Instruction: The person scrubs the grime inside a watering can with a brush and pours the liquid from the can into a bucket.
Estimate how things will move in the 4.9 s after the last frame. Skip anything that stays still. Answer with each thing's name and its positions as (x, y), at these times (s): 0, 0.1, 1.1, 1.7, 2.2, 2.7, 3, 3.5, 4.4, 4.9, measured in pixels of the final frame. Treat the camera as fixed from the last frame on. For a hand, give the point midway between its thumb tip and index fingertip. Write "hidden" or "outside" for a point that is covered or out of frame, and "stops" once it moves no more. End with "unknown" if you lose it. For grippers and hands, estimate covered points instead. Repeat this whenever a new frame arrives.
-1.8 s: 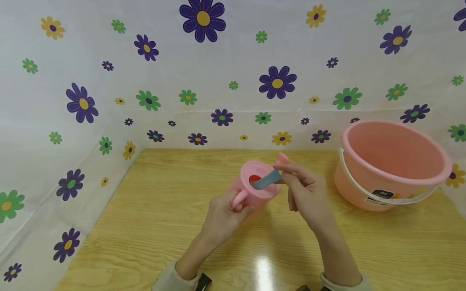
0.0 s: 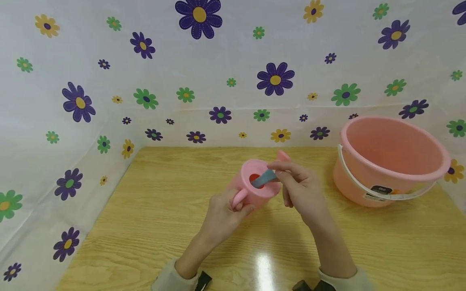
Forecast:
pink watering can: (253, 185) (253, 185) (252, 185) (252, 185) (252, 184) (250, 183) (249, 183) (245, 189) stops
blue scrub brush: (262, 180) (260, 181) (258, 181) (261, 180) (263, 177) (263, 173) (255, 165) (238, 162) hidden hidden
left hand: (238, 205) (238, 205) (237, 205) (237, 205) (237, 205) (235, 202) (235, 202) (230, 200) stops
right hand: (264, 168) (259, 171) (256, 174) (260, 172) (265, 165) (261, 163) (249, 147) (228, 156) (226, 158) (233, 157)

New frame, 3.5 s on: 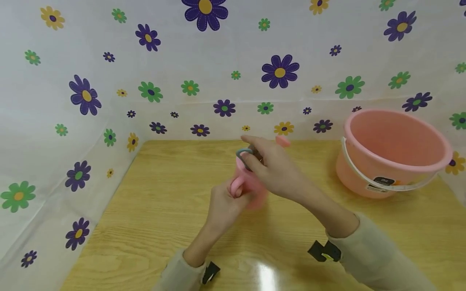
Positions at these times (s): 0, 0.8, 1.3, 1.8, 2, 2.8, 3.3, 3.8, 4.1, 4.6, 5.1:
right hand: (235, 149) (233, 151) (239, 150) (249, 155) (248, 158) (238, 148) (232, 149) (229, 152) (233, 148) (236, 148) (233, 155)

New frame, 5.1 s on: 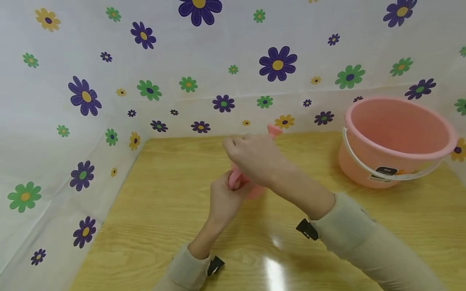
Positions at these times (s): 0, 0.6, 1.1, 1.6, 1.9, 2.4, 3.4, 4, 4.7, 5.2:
pink watering can: (247, 183) (249, 173) (249, 170) (252, 169) (251, 169) (253, 172) (258, 174) (257, 173) (259, 176) (260, 177)
blue scrub brush: hidden hidden (255, 154) (258, 151) (259, 155) (265, 160) (267, 165) (268, 164) (271, 166) (272, 169)
left hand: (241, 182) (237, 186) (240, 184) (239, 185) (238, 185) (241, 190) (244, 191) (242, 192) (242, 195) (243, 198)
right hand: (232, 151) (240, 146) (244, 139) (260, 138) (261, 153) (264, 158) (267, 156) (265, 158) (267, 159) (271, 165)

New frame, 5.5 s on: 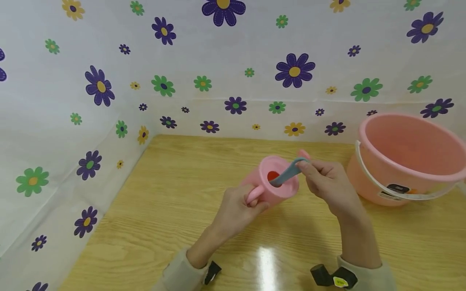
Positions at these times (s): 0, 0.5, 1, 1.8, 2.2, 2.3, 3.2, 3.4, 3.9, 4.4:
pink watering can: (270, 182) (270, 181) (265, 176) (262, 174) (262, 173) (261, 173) (260, 174) (260, 173) stops
blue scrub brush: (285, 175) (283, 178) (281, 176) (277, 171) (276, 169) (276, 169) (275, 167) (275, 165) (279, 165) (282, 148)
left hand: (251, 203) (252, 203) (251, 199) (248, 196) (247, 194) stops
right hand: (283, 170) (292, 178) unknown

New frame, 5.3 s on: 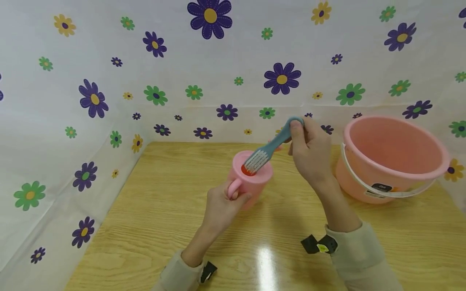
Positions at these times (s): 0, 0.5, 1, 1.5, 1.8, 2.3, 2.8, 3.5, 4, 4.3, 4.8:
pink watering can: (250, 179) (246, 177) (245, 177) (245, 176) (244, 175) (245, 176) (244, 176) (245, 176) (248, 173) (253, 169) (276, 165)
blue scrub brush: (272, 146) (275, 157) (275, 172) (288, 167) (301, 166) (304, 174) (296, 178) (294, 185) (296, 189) stops
left hand: (240, 189) (236, 190) (235, 190) (232, 190) (232, 190) (233, 189) (232, 190) (232, 190) (236, 186) (240, 182) (258, 180)
right hand: (280, 128) (292, 152) (287, 185) (290, 189) (296, 186) (300, 187) (297, 194) (294, 203) (301, 201) (314, 207) (383, 208)

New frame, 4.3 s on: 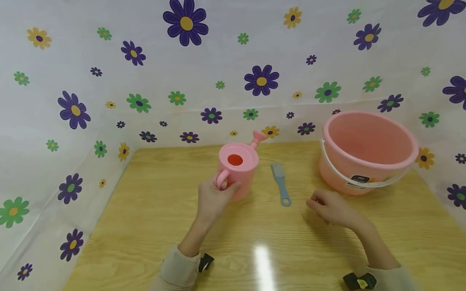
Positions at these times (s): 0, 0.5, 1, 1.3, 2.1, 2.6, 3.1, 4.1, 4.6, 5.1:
pink watering can: (237, 170) (259, 165) (276, 158) (284, 151) (300, 134) (307, 123) (308, 121) (320, 110) (320, 108) (325, 107)
left hand: (225, 184) (242, 180) (258, 171) (268, 165) (285, 148) (296, 138) (297, 137) (311, 129) (312, 125) (312, 124)
right hand: (298, 202) (361, 199) (407, 136) (399, 127) (387, 126) stops

